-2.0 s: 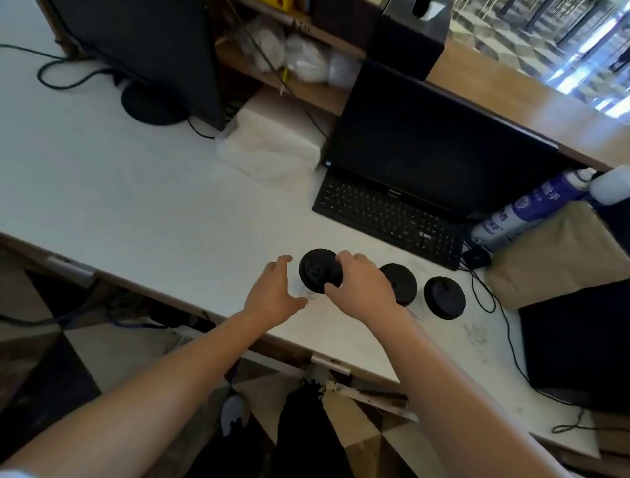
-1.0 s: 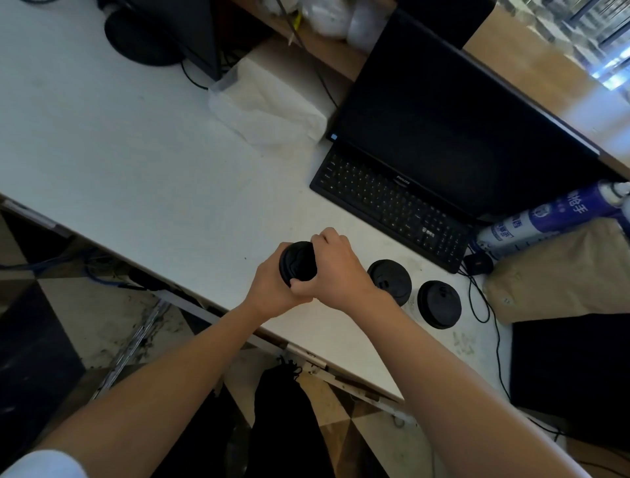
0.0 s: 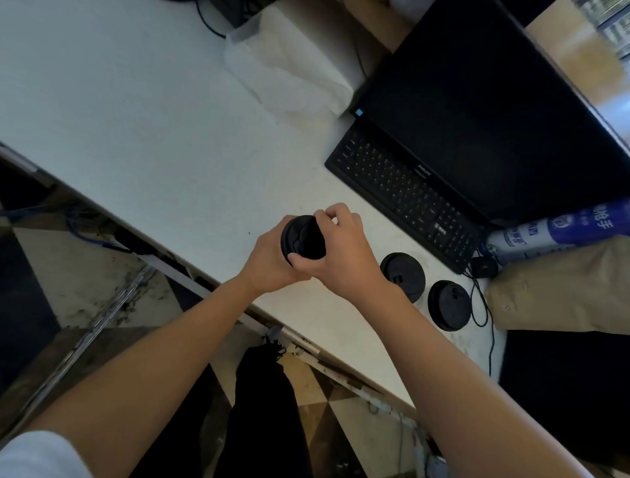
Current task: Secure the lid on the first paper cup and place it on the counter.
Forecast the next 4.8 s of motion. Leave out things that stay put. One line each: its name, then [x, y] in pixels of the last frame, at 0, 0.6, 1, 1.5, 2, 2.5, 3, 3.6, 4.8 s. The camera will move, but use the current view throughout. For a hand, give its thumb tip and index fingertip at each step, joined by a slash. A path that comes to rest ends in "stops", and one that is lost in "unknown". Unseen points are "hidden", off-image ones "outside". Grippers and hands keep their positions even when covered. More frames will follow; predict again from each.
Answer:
white paper cup with black lid: [301, 240] [309, 241] [299, 243] [303, 235] [317, 221] [320, 251] [308, 258] [313, 273] [311, 237]
left hand: [318, 268]/[309, 226] [319, 267]/[308, 226] [312, 271]/[301, 227] [319, 260]/[299, 216] [329, 257]/[317, 198] [331, 284]/[340, 244] [318, 292]/[336, 248] [315, 308]/[334, 266] [318, 285]/[321, 217]
right hand: [290, 251]/[313, 221] [302, 249]/[316, 210] [286, 232]/[309, 226] [300, 221]/[319, 208] [323, 192]/[349, 220] [350, 189]/[338, 211] [359, 217]/[340, 205] [332, 240]/[331, 206] [309, 250]/[340, 190]

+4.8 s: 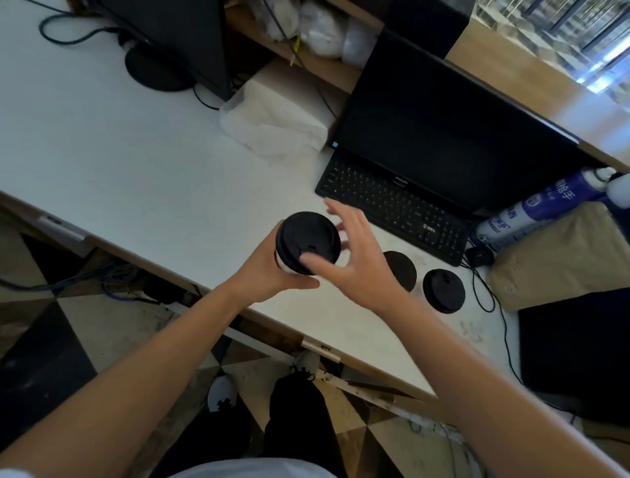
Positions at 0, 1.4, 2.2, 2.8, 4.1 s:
white paper cup with black lid: [306, 245] [301, 263] [298, 261] [292, 260] [282, 251]
left hand: [318, 282]/[312, 228] [282, 240]/[303, 240] [277, 231]/[279, 248] [269, 235]/[277, 247] [266, 209]/[284, 229]
right hand: [302, 250]/[320, 204] [328, 260]/[315, 265] [325, 253]/[310, 251] [321, 251]/[306, 251] [270, 269]/[285, 231]

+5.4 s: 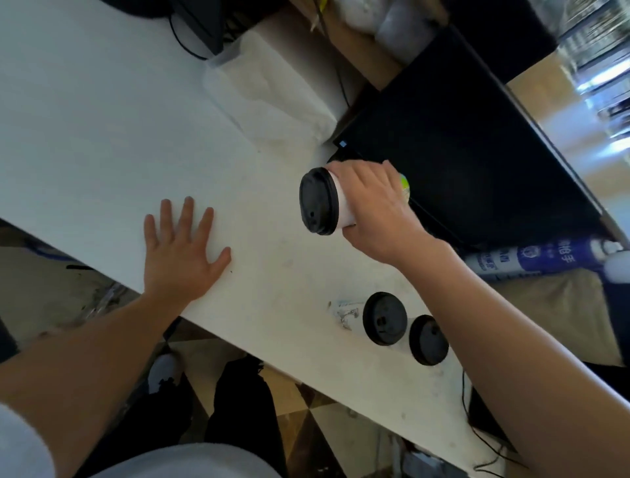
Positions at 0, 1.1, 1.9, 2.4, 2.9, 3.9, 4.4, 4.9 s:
white paper cup with black lid: [345, 199] [376, 206] [346, 198] [331, 223] [350, 234] [409, 216] [503, 186] [608, 128]
left hand: [227, 248]/[205, 209] [229, 248]/[206, 210] [229, 249]/[206, 211] [232, 250]/[208, 210] [294, 266]/[298, 200] [425, 263]/[451, 205] [549, 234]/[584, 177] outside
right hand: [347, 226]/[330, 169] [361, 240]/[340, 206] [323, 226]/[358, 174] [312, 254]/[346, 212] [335, 265]/[376, 220] [431, 259]/[463, 207] [546, 225]/[577, 172] outside

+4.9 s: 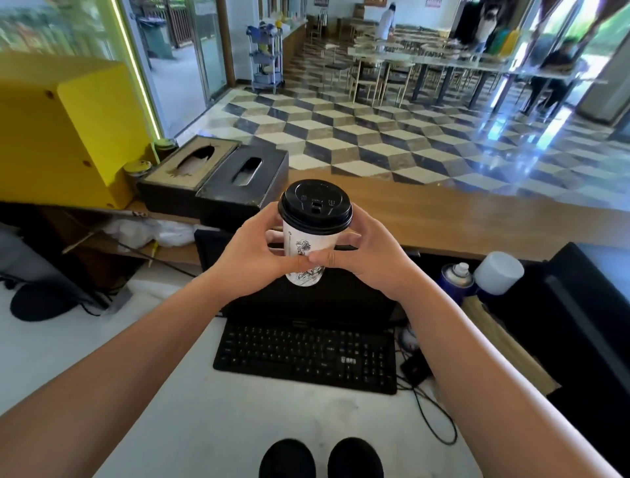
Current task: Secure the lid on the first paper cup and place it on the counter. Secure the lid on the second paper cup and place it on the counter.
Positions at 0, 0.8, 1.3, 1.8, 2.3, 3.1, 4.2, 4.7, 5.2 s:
white paper cup with black lid: [312, 232] [326, 193] [325, 192] [328, 205] stops
white paper cup with black lid: [287, 460] [287, 460] [287, 460] [287, 460] [287, 460] [288, 467] [264, 468] outside outside
left hand: [318, 259]/[308, 211] [334, 207]/[326, 175] [332, 215]/[313, 175] [306, 232]/[290, 193] [242, 436]/[256, 389] outside outside/[221, 440] outside/[233, 471] outside/[244, 477]
right hand: [311, 256]/[319, 206] [328, 205]/[333, 173] [334, 205]/[342, 176] [326, 225]/[339, 197] [275, 444]/[287, 403] outside/[297, 453] outside/[266, 439] outside outside

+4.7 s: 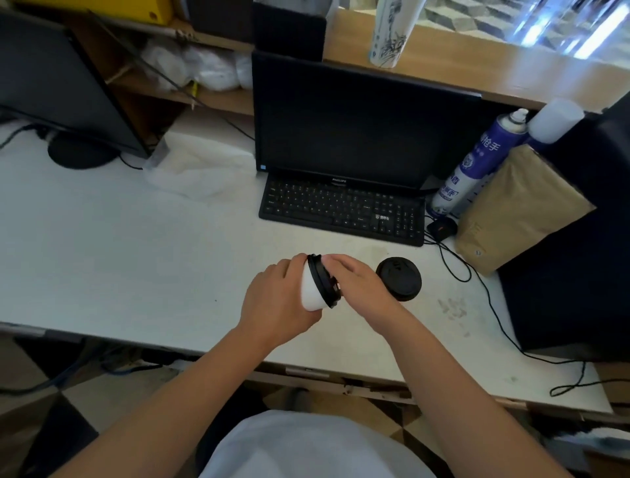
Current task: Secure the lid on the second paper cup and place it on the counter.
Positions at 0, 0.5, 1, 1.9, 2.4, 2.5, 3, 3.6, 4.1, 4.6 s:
white paper cup with black lid: [316, 283] [321, 282] [321, 280] [329, 301] [319, 320] [321, 318] [327, 267] [331, 256] [329, 253] [334, 257]
left hand: [322, 305]/[307, 261] [341, 308]/[321, 260] [345, 298]/[332, 259] [359, 311]/[363, 278] [340, 326]/[375, 316] [344, 324]/[376, 314] [356, 296]/[349, 239] [360, 285]/[346, 232] [366, 284]/[342, 228] [357, 277]/[352, 221]
right hand: [324, 256]/[315, 262] [321, 256]/[326, 271] [325, 250]/[329, 257] [338, 255]/[323, 240] [333, 282]/[313, 248] [339, 276]/[317, 249] [335, 243]/[332, 230] [335, 235]/[341, 223] [328, 234]/[336, 215] [339, 259]/[333, 203]

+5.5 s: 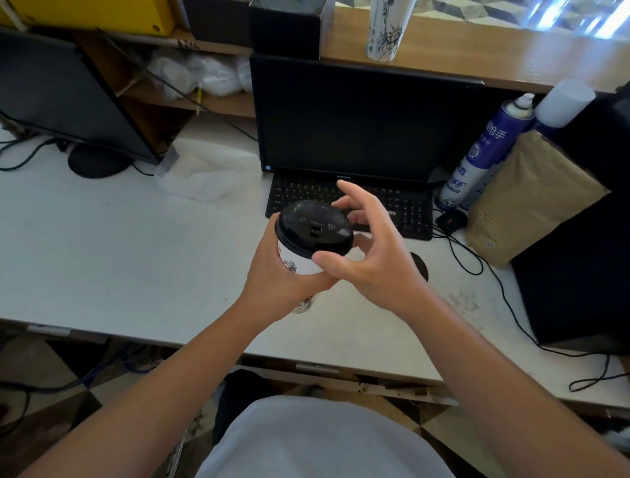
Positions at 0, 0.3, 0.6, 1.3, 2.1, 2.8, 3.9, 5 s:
white paper cup with black lid: [310, 246] [314, 242] [320, 245] [313, 268] [308, 277] [307, 276] [307, 275] [298, 282]
left hand: [349, 269]/[314, 211] [336, 276]/[312, 209] [345, 285]/[318, 230] [279, 285]/[284, 271] [280, 269]/[292, 261] [280, 263]/[296, 266] [279, 265]/[292, 260] [268, 269]/[282, 283]
right hand: [312, 256]/[333, 185] [311, 265]/[321, 229] [309, 273]/[322, 238] [300, 295]/[316, 254] [324, 305]/[319, 271] [331, 266]/[315, 268] [333, 272]/[323, 273] [322, 269]/[310, 278]

